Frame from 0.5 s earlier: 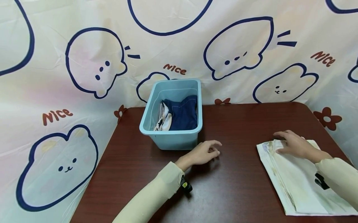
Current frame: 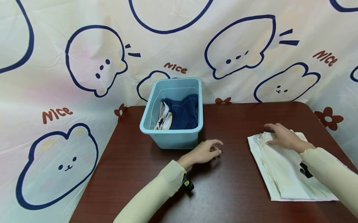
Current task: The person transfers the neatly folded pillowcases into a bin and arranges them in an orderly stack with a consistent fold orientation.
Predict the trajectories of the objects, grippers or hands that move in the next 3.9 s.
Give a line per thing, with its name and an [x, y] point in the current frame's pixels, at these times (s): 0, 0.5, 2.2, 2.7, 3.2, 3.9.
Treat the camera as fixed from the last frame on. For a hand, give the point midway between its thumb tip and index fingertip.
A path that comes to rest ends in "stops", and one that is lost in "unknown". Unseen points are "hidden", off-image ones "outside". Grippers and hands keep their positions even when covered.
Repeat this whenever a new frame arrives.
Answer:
folded white floral pillowcase: [288, 164] [279, 158] [281, 157] [281, 157] [281, 157] [277, 158]
left hand: [219, 148] [220, 147] [239, 146] [243, 147] [248, 147] [244, 143]
right hand: [261, 135] [257, 129] [302, 139] unknown

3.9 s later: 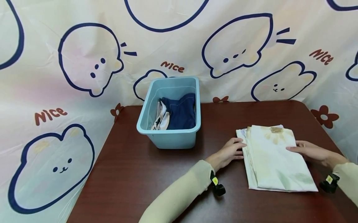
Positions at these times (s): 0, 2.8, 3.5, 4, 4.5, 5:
folded white floral pillowcase: [274, 157] [273, 157] [271, 158] [271, 157] [270, 158] [266, 156]

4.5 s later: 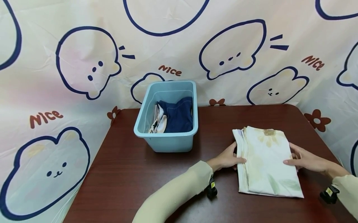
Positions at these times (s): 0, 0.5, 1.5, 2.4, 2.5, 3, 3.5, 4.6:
folded white floral pillowcase: [266, 160] [262, 159] [257, 156] [251, 151] [251, 150] [249, 148] [248, 144] [246, 142]
left hand: [240, 149] [238, 148] [233, 146] [227, 142] [226, 141] [225, 139] [223, 135] [222, 132]

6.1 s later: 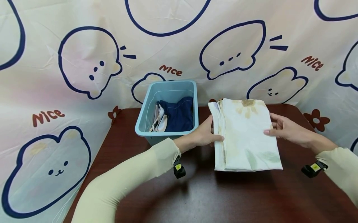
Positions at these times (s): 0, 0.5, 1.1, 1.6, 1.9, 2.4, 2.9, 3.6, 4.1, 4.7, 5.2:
folded white floral pillowcase: [244, 134] [242, 132] [237, 129] [232, 125] [227, 124] [218, 121] [211, 117] [203, 114] [197, 113] [190, 110] [183, 107]
left hand: [219, 125] [217, 123] [212, 119] [207, 115] [201, 113] [193, 109] [186, 106] [178, 103] [173, 102] [167, 100] [161, 99]
right hand: [258, 122] [256, 120] [253, 116] [247, 112] [242, 111] [234, 108] [228, 105] [219, 101] [215, 100] [207, 97] [200, 96]

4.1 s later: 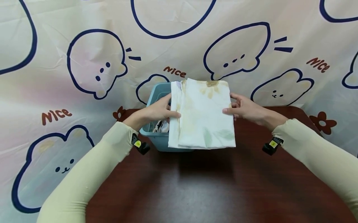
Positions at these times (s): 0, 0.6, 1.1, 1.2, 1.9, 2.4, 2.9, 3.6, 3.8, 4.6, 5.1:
folded white floral pillowcase: [201, 113] [193, 110] [186, 108] [185, 108] [182, 107] [178, 108] [175, 104] [173, 102] [172, 101] [172, 104] [172, 108]
left hand: [177, 102] [171, 101] [165, 99] [164, 99] [161, 99] [158, 98] [156, 95] [153, 92] [153, 92] [154, 94] [155, 99]
right hand: [219, 101] [211, 98] [204, 97] [203, 97] [199, 96] [196, 96] [193, 93] [190, 91] [188, 91] [187, 95] [187, 98]

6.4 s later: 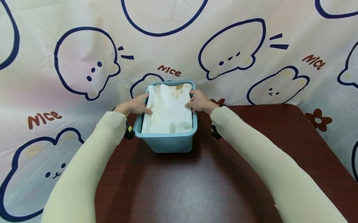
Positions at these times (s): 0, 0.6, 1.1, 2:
folded white floral pillowcase: [168, 110] [168, 110] [170, 117] [171, 117]

